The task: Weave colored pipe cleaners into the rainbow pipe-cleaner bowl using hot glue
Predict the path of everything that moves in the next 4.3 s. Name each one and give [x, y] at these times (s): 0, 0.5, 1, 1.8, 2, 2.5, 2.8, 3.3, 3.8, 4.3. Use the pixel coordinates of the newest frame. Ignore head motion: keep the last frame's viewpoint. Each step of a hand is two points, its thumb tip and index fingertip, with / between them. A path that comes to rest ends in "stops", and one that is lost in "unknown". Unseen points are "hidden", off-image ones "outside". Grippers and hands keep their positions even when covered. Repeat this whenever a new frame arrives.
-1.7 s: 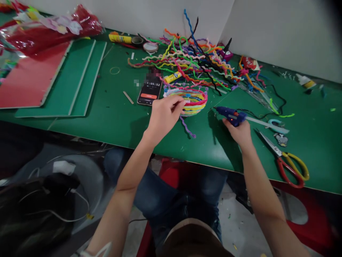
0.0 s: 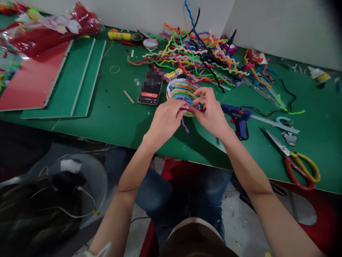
rainbow pipe-cleaner bowl: [184, 96] [184, 94] [186, 92] [189, 98] [189, 97] [192, 105] [191, 105] [192, 106] [191, 96] [154, 51]
left hand: [183, 111]/[188, 105] [183, 104]/[187, 104] [183, 108]/[188, 98] [180, 96]/[181, 84] [185, 103]/[178, 76] [191, 110]/[184, 89] [194, 112]/[189, 92] [193, 113]/[189, 96] [186, 101]/[174, 91] [145, 81]/[135, 84]
right hand: [190, 108]/[190, 92] [192, 105]/[193, 92] [192, 102]/[196, 92] [198, 97]/[202, 87] [202, 95]/[206, 84] [207, 98]/[209, 92] [196, 107]/[197, 105] [197, 105]/[203, 109] [227, 95]/[226, 87] [180, 131]/[176, 132]

